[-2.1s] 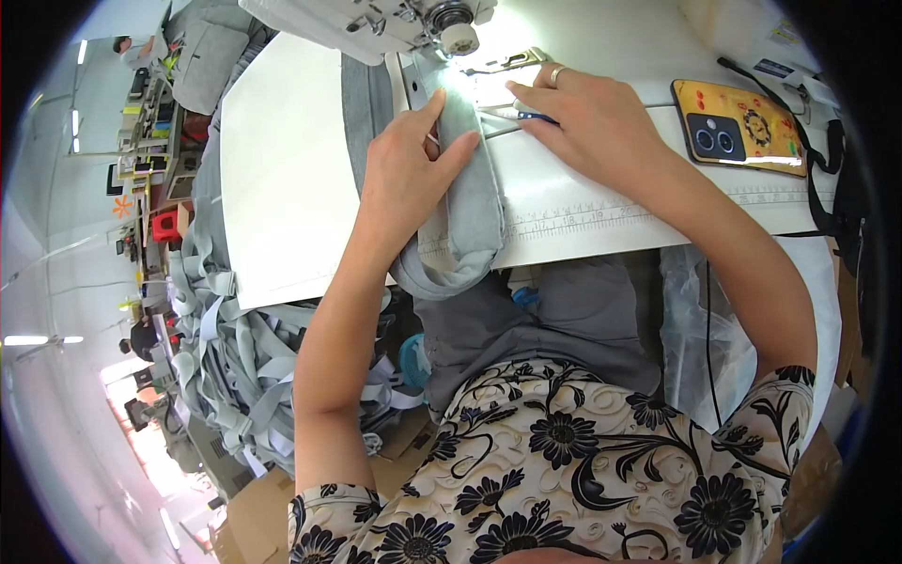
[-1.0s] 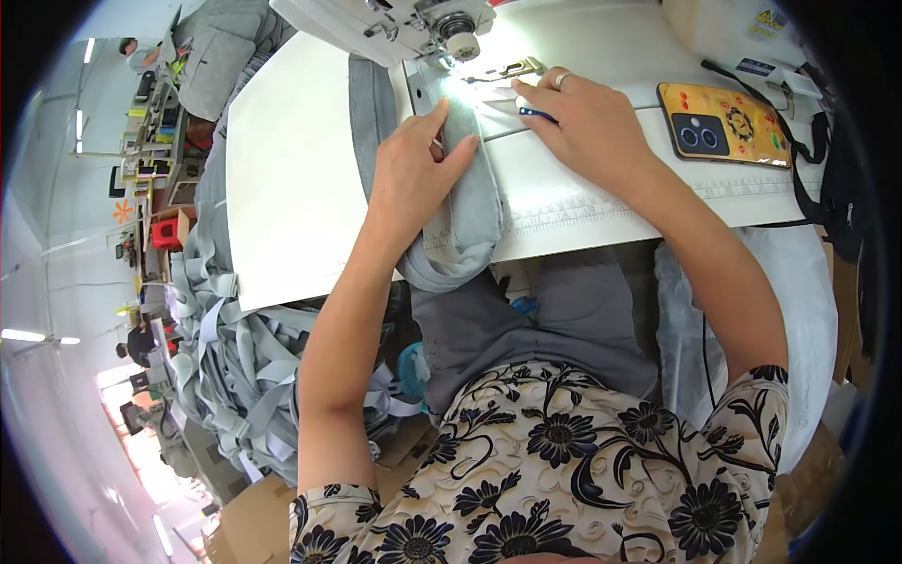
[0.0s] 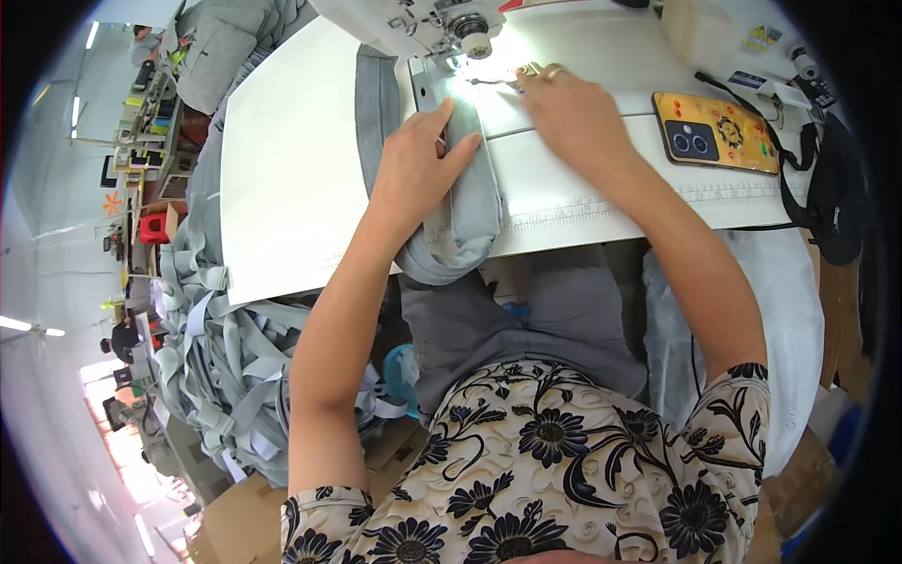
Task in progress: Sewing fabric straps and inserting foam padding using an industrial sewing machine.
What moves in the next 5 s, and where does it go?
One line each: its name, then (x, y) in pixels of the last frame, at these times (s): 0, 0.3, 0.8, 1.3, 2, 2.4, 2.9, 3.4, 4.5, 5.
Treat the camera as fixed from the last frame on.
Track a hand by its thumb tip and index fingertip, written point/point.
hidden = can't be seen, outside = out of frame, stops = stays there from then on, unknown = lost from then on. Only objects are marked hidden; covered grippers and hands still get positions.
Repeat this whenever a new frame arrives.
blue and green thread snips: (516, 90) (550, 54) (587, 78) stops
gray fabric zipper strap loop: (474, 209) (476, 211) (477, 214) (480, 213) (480, 221) (476, 193) (467, 151) (470, 158) (464, 169) (457, 171)
left hand: (478, 142)/(449, 103) (467, 142)/(444, 111) (465, 145)/(445, 110) (471, 146)/(449, 110) (470, 140)/(455, 110) (469, 116)/(445, 92) (483, 222)/(463, 173) (483, 227)/(474, 171) (454, 104)/(426, 88) (463, 138)/(425, 104)
right hand: (527, 103)/(523, 81) (572, 72)/(564, 54) (502, 110)/(485, 106) (500, 108)/(492, 102) (501, 127)/(483, 115) (498, 119)/(486, 108) (502, 111)/(492, 107) (522, 168)/(504, 160) (510, 157)/(509, 154) (495, 137)/(481, 127)

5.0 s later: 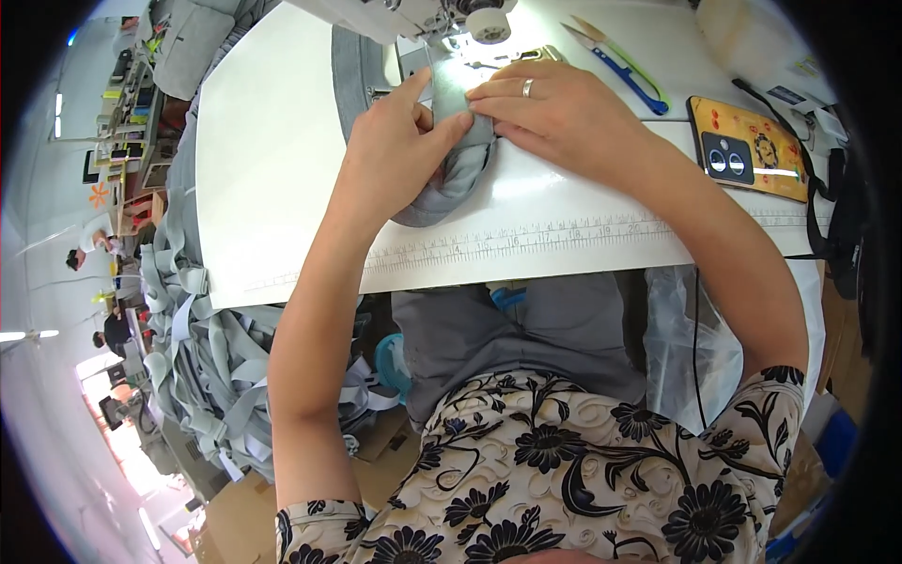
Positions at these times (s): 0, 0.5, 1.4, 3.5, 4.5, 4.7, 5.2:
gray fabric zipper strap loop: (462, 162) (474, 168) (452, 131) hidden hidden hidden hidden
gray zipper strap loop with white lining: hidden hidden hidden (114, 281) (22, 283) (418, 303) (537, 300)
left hand: (470, 124)/(423, 83) (474, 136)/(426, 95) (466, 85)/(428, 58) (34, 261)/(35, 253) unknown
right hand: (508, 125)/(491, 112) (516, 130)/(514, 123) (507, 101)/(504, 94) (566, 142)/(550, 128) unknown

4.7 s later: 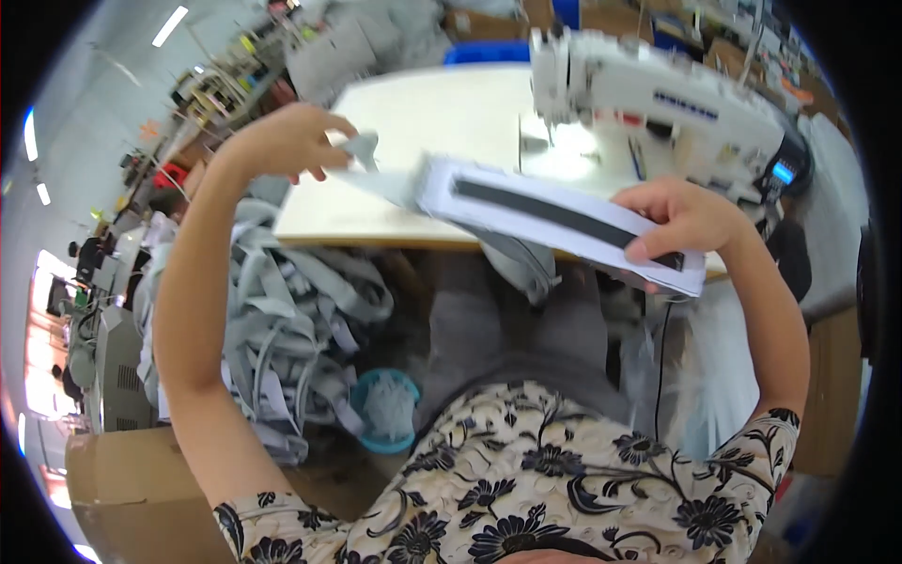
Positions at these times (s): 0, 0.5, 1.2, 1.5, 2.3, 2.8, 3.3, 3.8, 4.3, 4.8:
gray zipper strap loop with white lining: (528, 219) (567, 291) (558, 301) (539, 305) (505, 207) (498, 252) (502, 268) (505, 257) (518, 245) (525, 236)
left hand: (339, 145)/(343, 121) (526, 293)/(523, 281) (505, 315)/(500, 310) (522, 288)/(510, 278) (499, 150)/(485, 148) (494, 196)/(489, 201) (508, 240)/(496, 236) (519, 214)/(513, 210) (537, 192)/(502, 197) (539, 189)/(513, 191)
right hand: (628, 256)/(592, 224) (621, 313)/(600, 291) (592, 308)/(591, 310) (527, 276)/(528, 293) (520, 237)/(532, 187) (504, 282)/(513, 305) (510, 306)/(513, 312) (539, 277)/(524, 250) (551, 249)/(538, 222) (559, 247)/(550, 223)

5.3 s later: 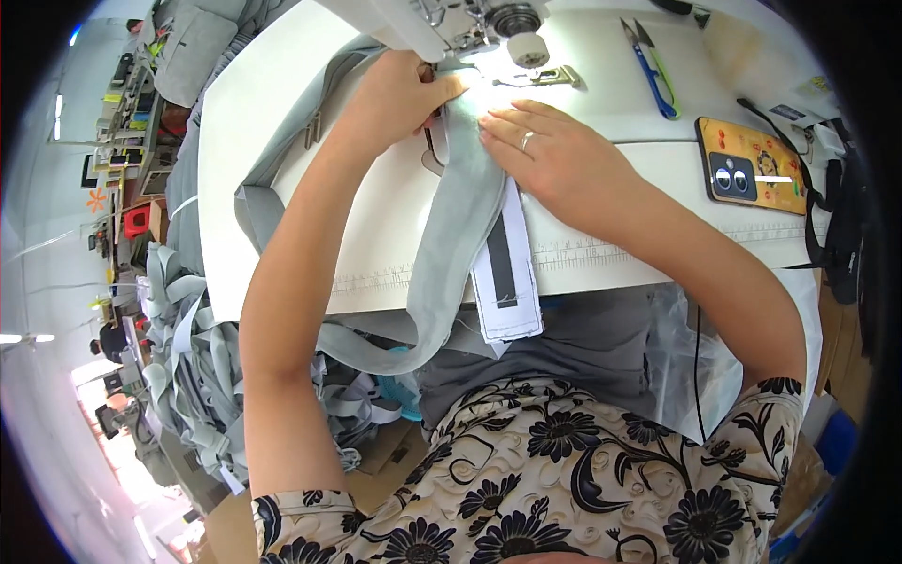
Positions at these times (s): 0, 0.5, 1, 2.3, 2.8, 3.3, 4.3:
gray zipper strap loop with white lining: (462, 204) (459, 204) (451, 195) (485, 254) (494, 238) (501, 265) (470, 231)
left hand: (465, 84)/(434, 99) (465, 74)/(436, 82) (435, 180)/(423, 183) (490, 340)/(489, 324) (479, 340)/(475, 338) (507, 189)/(492, 143) (462, 142)/(449, 116)
right hand: (517, 163)/(497, 137) (516, 144)/(496, 123) (557, 301)/(550, 284) (525, 314)/(521, 303) (550, 299)/(530, 263) (568, 324)/(551, 295) (524, 208)/(516, 187)

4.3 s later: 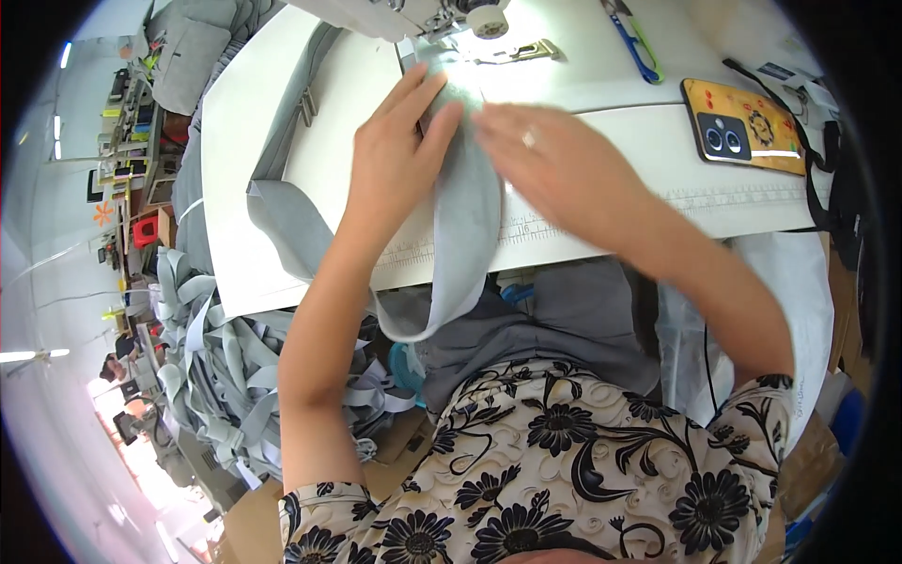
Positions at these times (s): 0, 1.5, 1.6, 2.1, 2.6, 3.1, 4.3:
gray zipper strap loop with white lining: (467, 204) (494, 227) (495, 222) (512, 237) (508, 245) (498, 225) (471, 218)
left hand: (452, 120)/(438, 96) (526, 326)/(513, 300) (522, 324)/(517, 312) (487, 301)/(485, 283) (493, 159)/(484, 126) (480, 114)/(472, 84) (468, 310)/(479, 303)
right hand: (517, 178)/(508, 158) (532, 298)/(517, 303) (535, 303)/(526, 302) (564, 319)/(549, 303) (571, 341)/(558, 326) (560, 314)/(541, 290) (519, 281)/(510, 255)

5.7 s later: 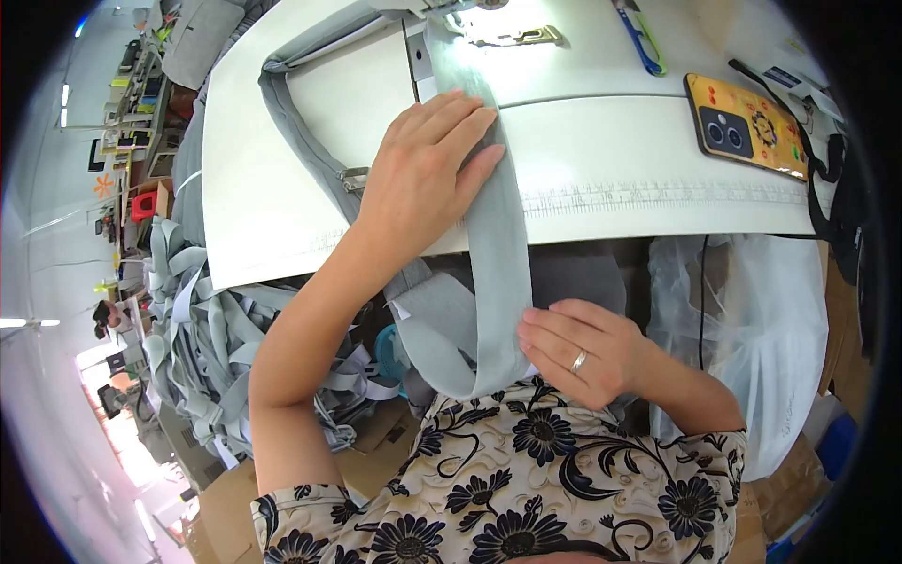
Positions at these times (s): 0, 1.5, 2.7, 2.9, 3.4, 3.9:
gray zipper strap loop with white lining: (498, 240) (490, 226) (494, 217) (491, 214) (495, 232) (489, 215)
left hand: (493, 150)/(487, 115) (511, 348)/(511, 329) (496, 283)/(490, 290) (495, 287)/(486, 296) (495, 154)/(485, 114) (488, 131)/(483, 86)
right hand: (548, 353)/(538, 338) (553, 267)/(545, 243) (533, 283)/(525, 274) (549, 284)/(535, 261) (552, 327)/(540, 309) (549, 318)/(537, 291)

